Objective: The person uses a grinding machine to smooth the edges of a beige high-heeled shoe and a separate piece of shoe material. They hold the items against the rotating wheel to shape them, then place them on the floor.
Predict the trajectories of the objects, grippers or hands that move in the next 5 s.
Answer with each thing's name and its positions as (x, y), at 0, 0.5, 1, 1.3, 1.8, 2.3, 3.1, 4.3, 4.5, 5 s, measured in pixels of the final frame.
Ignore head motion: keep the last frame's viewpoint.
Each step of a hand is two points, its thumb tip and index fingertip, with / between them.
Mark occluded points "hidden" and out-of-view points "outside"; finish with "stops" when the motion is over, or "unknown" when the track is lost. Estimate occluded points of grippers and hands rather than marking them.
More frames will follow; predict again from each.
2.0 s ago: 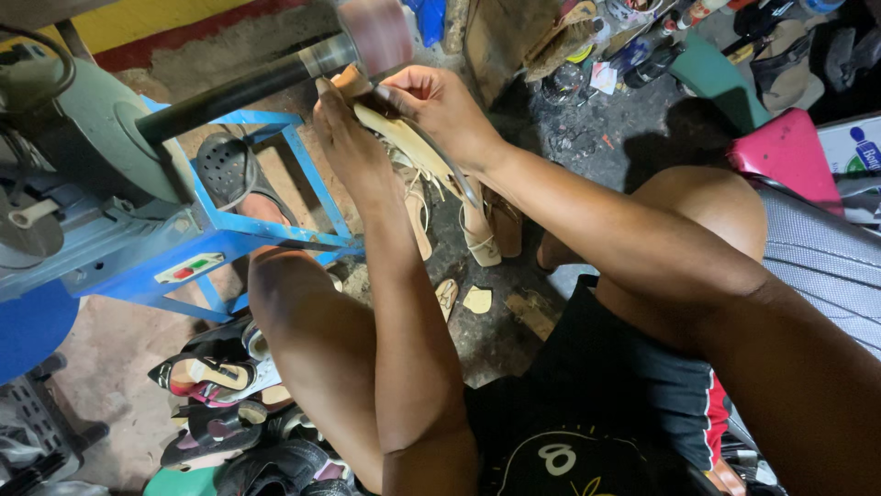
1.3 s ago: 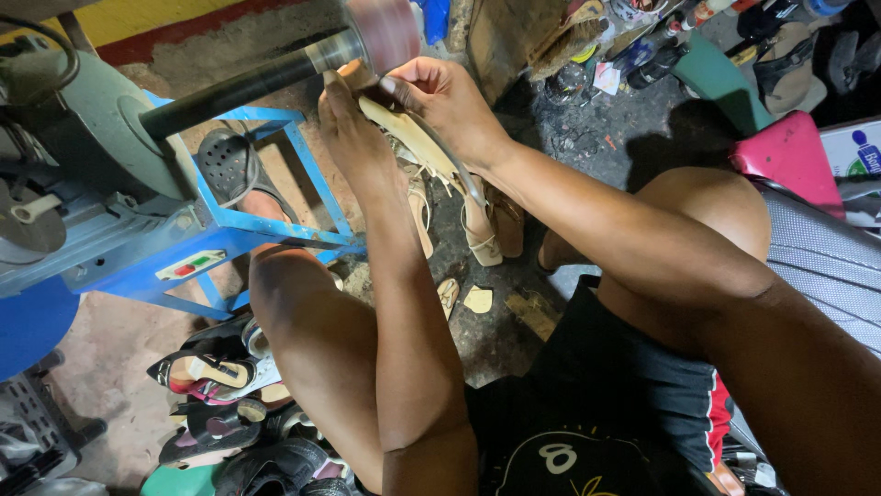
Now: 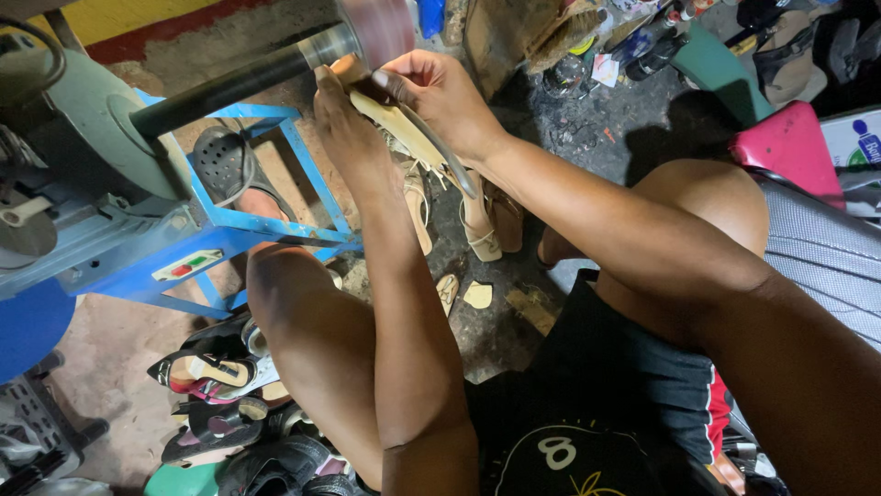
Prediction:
beige high-heeled shoe: (403, 128) (411, 133) (411, 190) (406, 200) (420, 222) (448, 231) (547, 259) (385, 131) (390, 123) (389, 112)
left hand: (316, 75)/(355, 68) (321, 77)/(355, 67) (353, 99)/(406, 97) (360, 88)/(420, 50) (375, 87)/(456, 19) (426, 90)/(494, 14) (527, 192)/(506, 66) (301, 72)/(339, 68) (304, 67)/(342, 62) (306, 61)/(342, 57)
right hand: (381, 78)/(375, 85) (385, 84)/(380, 90) (401, 112)/(399, 98) (484, 95)/(479, 109) (598, 191)/(597, 155) (575, 163)/(587, 151) (596, 171)/(606, 88) (370, 86)/(352, 63) (366, 77)/(347, 60) (370, 67)/(356, 73)

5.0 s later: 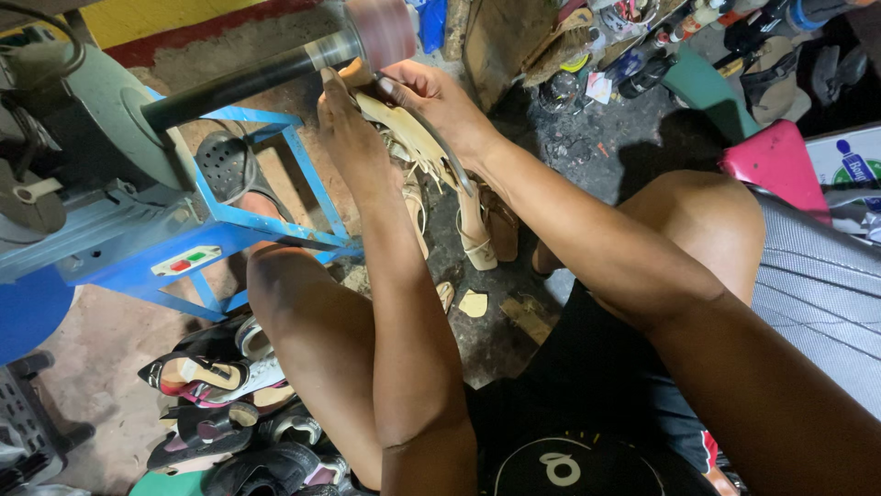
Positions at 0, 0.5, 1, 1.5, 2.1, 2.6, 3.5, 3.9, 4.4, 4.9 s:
beige high-heeled shoe: (402, 128) (413, 134) (420, 139) (405, 196) (413, 234) (432, 241) (505, 264) (525, 270) (431, 207) (416, 159)
left hand: (325, 79)/(359, 76) (327, 80)/(361, 72) (335, 85)/(361, 76) (346, 110)/(385, 71) (324, 120)/(401, 61) (337, 110)/(406, 41) (495, 207)/(481, 102) (506, 212)/(480, 123) (368, 128)/(382, 114) (339, 90)/(354, 82)
right hand: (385, 85)/(371, 91) (389, 87)/(371, 87) (393, 92)/(373, 79) (424, 130)/(411, 58) (497, 187)/(504, 78) (469, 186)/(515, 112) (557, 168)/(567, 122) (600, 151)/(558, 124) (419, 132)/(413, 117) (396, 94)/(385, 88)

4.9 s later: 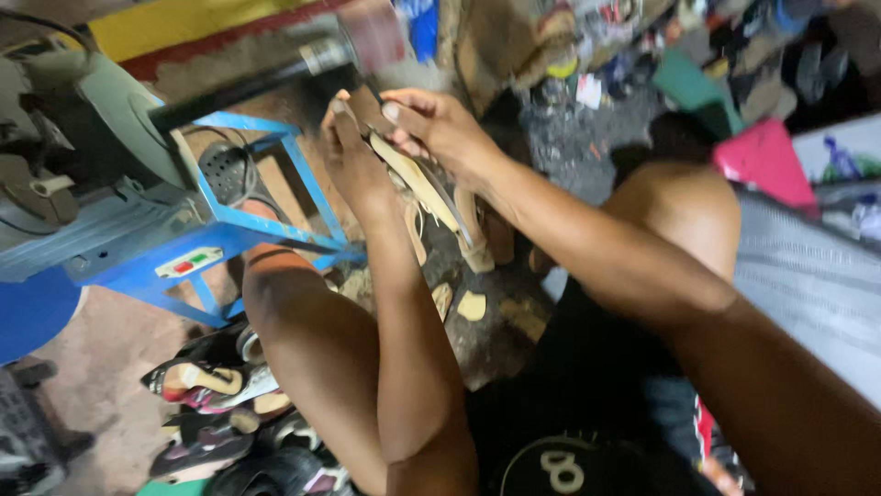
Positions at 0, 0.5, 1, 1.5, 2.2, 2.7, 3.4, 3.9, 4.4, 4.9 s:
beige high-heeled shoe: (413, 172) (424, 162) (424, 162) (428, 162) (404, 196) (422, 233) (418, 238) (424, 246) (403, 230) (391, 229)
left hand: (337, 105)/(352, 97) (338, 94)/(359, 88) (337, 94)/(356, 83) (351, 100)/(356, 83) (314, 133)/(342, 89) (346, 144)/(391, 83) (336, 142)/(383, 84) (343, 149)/(391, 96) (320, 146)/(354, 77) (300, 149)/(332, 81)
right hand: (394, 109)/(383, 103) (395, 96)/(382, 93) (393, 95)/(379, 90) (404, 101)/(387, 85) (422, 139)/(402, 100) (467, 151)/(463, 126) (480, 161)/(452, 139) (433, 195)/(448, 173) (484, 142)/(490, 166) (449, 186)/(460, 184)

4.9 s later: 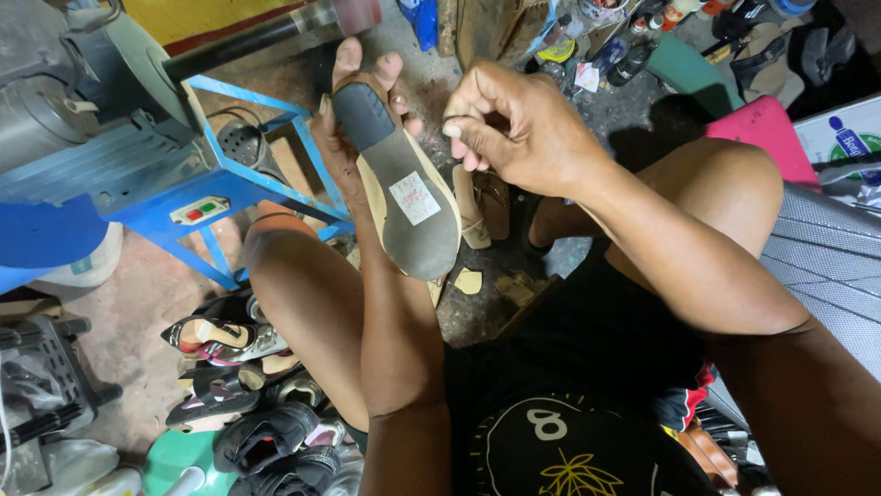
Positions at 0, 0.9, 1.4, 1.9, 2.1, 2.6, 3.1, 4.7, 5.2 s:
beige high-heeled shoe: (401, 182) (430, 149) (448, 47) (436, 34) (432, 37) (427, 49) (481, 142) hidden hidden
left hand: (321, 104)/(349, 46) (346, 138)/(364, 115) (397, 105)/(400, 89) (410, 87)/(396, 66) (407, 82)/(393, 62) (408, 74)/(396, 55) (312, 176)/(320, 167) unknown
right hand: (449, 127)/(459, 126) (465, 147)/(474, 92) outside/(485, 6) (474, 18)/(469, 10) (455, 113)/(451, 99) (455, 196)/(450, 176) (486, 159)/(475, 130) unknown

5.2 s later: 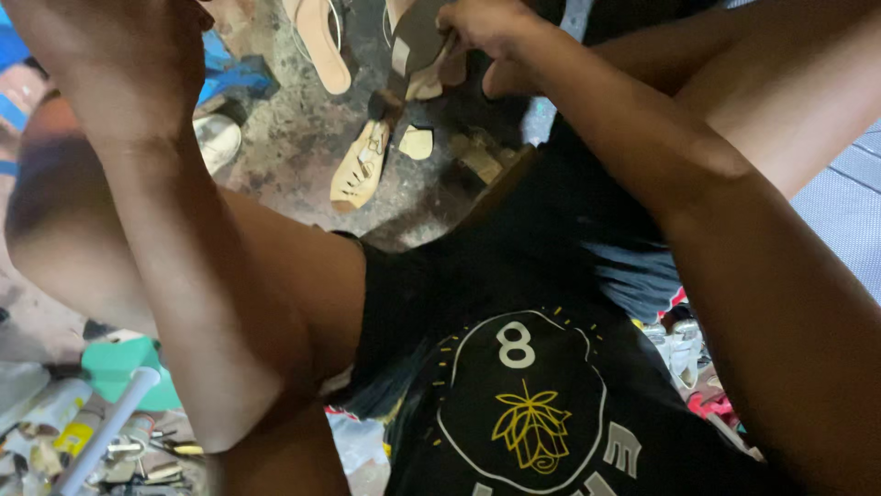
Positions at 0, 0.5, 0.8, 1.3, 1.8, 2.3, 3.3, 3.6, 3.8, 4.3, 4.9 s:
beige high-heeled shoe: hidden outside (436, 59) stops
cream piece of sole material: (416, 142) (416, 142) (416, 142) (382, 129) (341, 82) hidden hidden hidden hidden hidden outside
cream piece of sole material: hidden hidden hidden hidden hidden outside outside (271, 9) (269, 27) (243, 69) (3, 179)

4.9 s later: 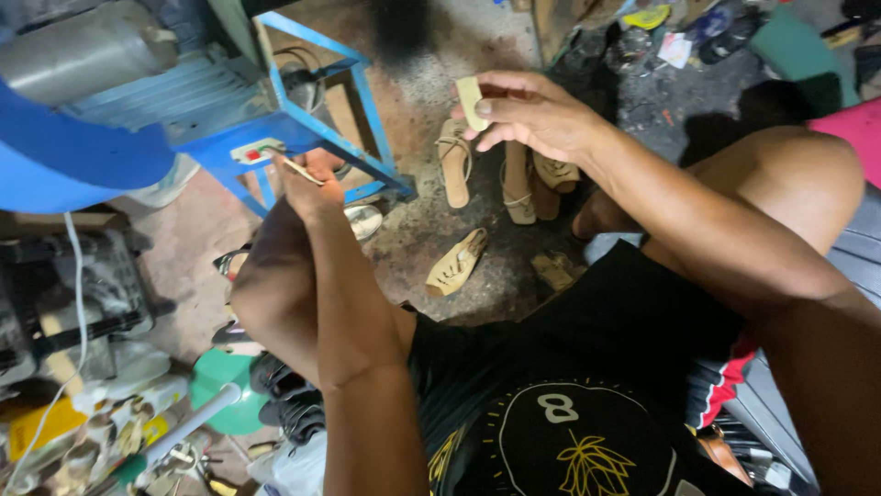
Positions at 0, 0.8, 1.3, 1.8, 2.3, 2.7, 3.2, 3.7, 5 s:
cream piece of sole material: (472, 103) (481, 67) (479, 42) (481, 43) (482, 42) (487, 42) (487, 76) (447, 67) (480, 108)
cream piece of sole material: (301, 171) (477, 144) (482, 127) (480, 125) (480, 129) (480, 137) (474, 154) (477, 109) (476, 43)
left hand: (249, 122)/(289, 130) (489, 89)/(485, 61) (487, 70)/(482, 43) (488, 68)/(481, 34) (490, 72)/(475, 30) (502, 77)/(484, 28) (503, 100)/(480, 52) (439, 59)/(433, 58) (464, 72)/(476, 66)
right hand: (482, 109)/(462, 87) (485, 78)/(471, 70) (483, 57)/(469, 44) (484, 52)/(468, 39) (484, 62)/(472, 29) (492, 72)/(480, 23) (496, 107)/(494, 66) (483, 105)/(485, 113) (475, 58)/(464, 49)

